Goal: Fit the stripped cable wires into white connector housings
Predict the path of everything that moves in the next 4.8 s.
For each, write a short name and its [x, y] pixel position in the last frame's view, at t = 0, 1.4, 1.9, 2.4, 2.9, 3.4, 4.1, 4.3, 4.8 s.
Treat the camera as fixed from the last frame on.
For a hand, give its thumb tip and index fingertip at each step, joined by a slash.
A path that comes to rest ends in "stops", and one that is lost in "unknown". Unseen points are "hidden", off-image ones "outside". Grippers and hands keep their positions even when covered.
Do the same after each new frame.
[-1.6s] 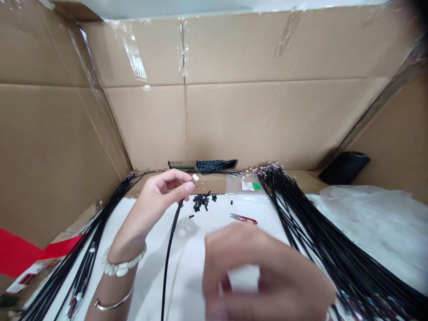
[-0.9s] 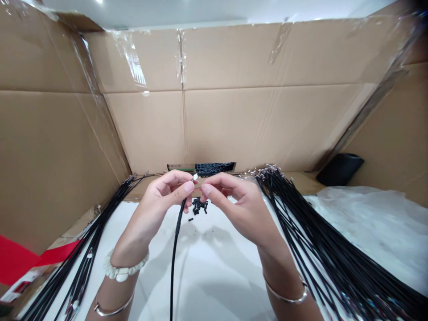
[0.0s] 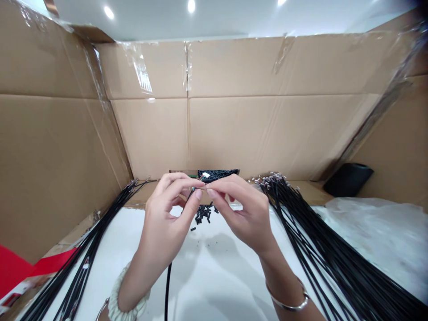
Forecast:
black cable with stripped wires: [169, 267] [164, 291] [164, 297] [165, 296] [165, 297] [166, 289] hidden hidden hidden
white connector housing: [205, 175] [215, 190] [217, 193] stops
left hand: [200, 190]/[206, 188] [205, 199]/[211, 203] stops
right hand: [211, 190]/[204, 197] [214, 186]/[217, 198] [214, 188]/[220, 202] [214, 190]/[218, 202] [213, 191]/[218, 204] [214, 192]/[219, 205] [214, 191]/[219, 204] [214, 190]/[218, 205] [214, 192]/[218, 208]

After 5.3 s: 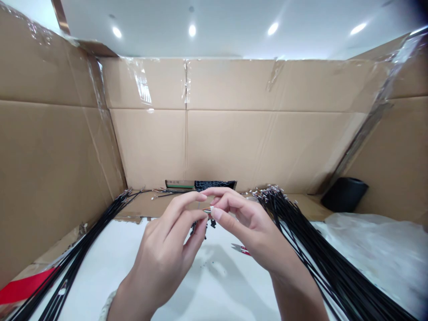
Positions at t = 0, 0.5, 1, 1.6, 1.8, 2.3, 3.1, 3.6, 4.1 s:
black cable with stripped wires: hidden hidden [152, 317] [159, 312] [158, 308] [160, 316] [168, 311] [174, 297] [173, 295]
white connector housing: [212, 210] [214, 210] [213, 211] [215, 210] [214, 208] [218, 210] [216, 209] [214, 205] [213, 201]
left hand: [198, 217]/[205, 220] [200, 217]/[207, 219] [199, 217]/[208, 218] [200, 216]/[208, 219] [197, 214]/[206, 217] [201, 216]/[210, 216] [205, 215]/[216, 218] [202, 209]/[212, 212] [201, 206]/[208, 207]
right hand: [210, 207]/[215, 225] [212, 207]/[218, 224] [210, 208]/[217, 224] [212, 209]/[221, 225] [212, 206]/[220, 224] [215, 205]/[224, 225] [214, 205]/[222, 225] [212, 201]/[213, 217] [210, 198]/[209, 203]

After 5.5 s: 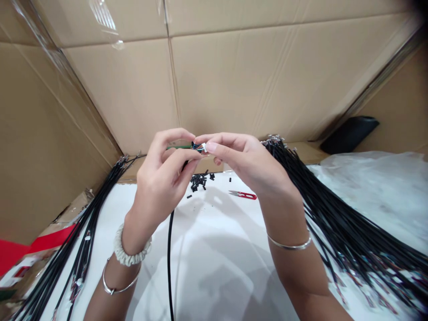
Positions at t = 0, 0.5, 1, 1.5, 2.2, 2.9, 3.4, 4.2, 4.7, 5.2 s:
right hand: [201, 144]/[201, 154] [203, 148]/[203, 157] [203, 149]/[205, 157] [203, 148]/[205, 157] [202, 148]/[207, 158] [204, 149]/[212, 161] [200, 147]/[208, 161] [202, 148]/[208, 164] [201, 147]/[210, 165] [201, 147]/[212, 165]

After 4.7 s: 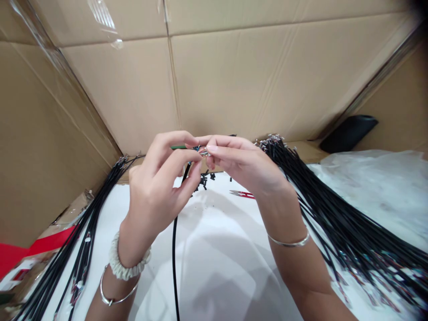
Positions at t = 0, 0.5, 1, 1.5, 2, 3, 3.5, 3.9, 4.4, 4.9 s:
black cable with stripped wires: [175, 234] [175, 233] [175, 233] [175, 232] [174, 233] [173, 235] [178, 229] [180, 226] [178, 227] [166, 235]
white connector housing: [208, 151] [208, 151] [208, 150] [207, 151] [207, 151] [205, 152] [208, 151] [197, 141] [195, 137] [203, 147]
left hand: [196, 158]/[202, 164] [197, 159]/[202, 164] [196, 160]/[202, 164] [196, 160]/[202, 164] [196, 160]/[202, 162] [198, 160]/[202, 164] [199, 159]/[200, 161] [195, 152]/[186, 152] [192, 154]/[199, 153] [200, 159]/[201, 161]
right hand: [204, 147]/[213, 164] [204, 147]/[215, 165] [204, 147]/[213, 164] [203, 146]/[210, 165] [202, 146]/[205, 164] [200, 145]/[208, 164] [201, 144]/[204, 153] [200, 145]/[204, 153] [199, 145]/[203, 152] [201, 141]/[205, 158]

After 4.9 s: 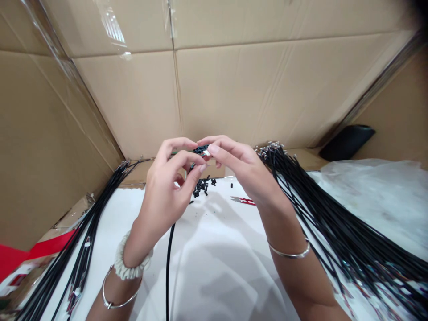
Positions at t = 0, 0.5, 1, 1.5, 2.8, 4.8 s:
black cable with stripped wires: [171, 239] [175, 244] [174, 243] [177, 243] [179, 235] hidden
right hand: [205, 148]/[208, 164] [210, 152]/[217, 166] [209, 154]/[218, 167] [211, 155]/[221, 167] [210, 148]/[212, 162] [262, 189]/[261, 176]

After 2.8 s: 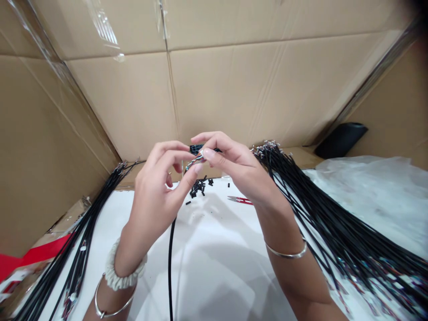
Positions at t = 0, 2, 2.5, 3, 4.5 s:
large bundle of black cables: [322, 218] [325, 223] [326, 218] [325, 214] [317, 201]
right hand: [201, 149]/[204, 163] [259, 188]/[257, 175] [286, 183]/[291, 175] [286, 178]/[292, 174] unknown

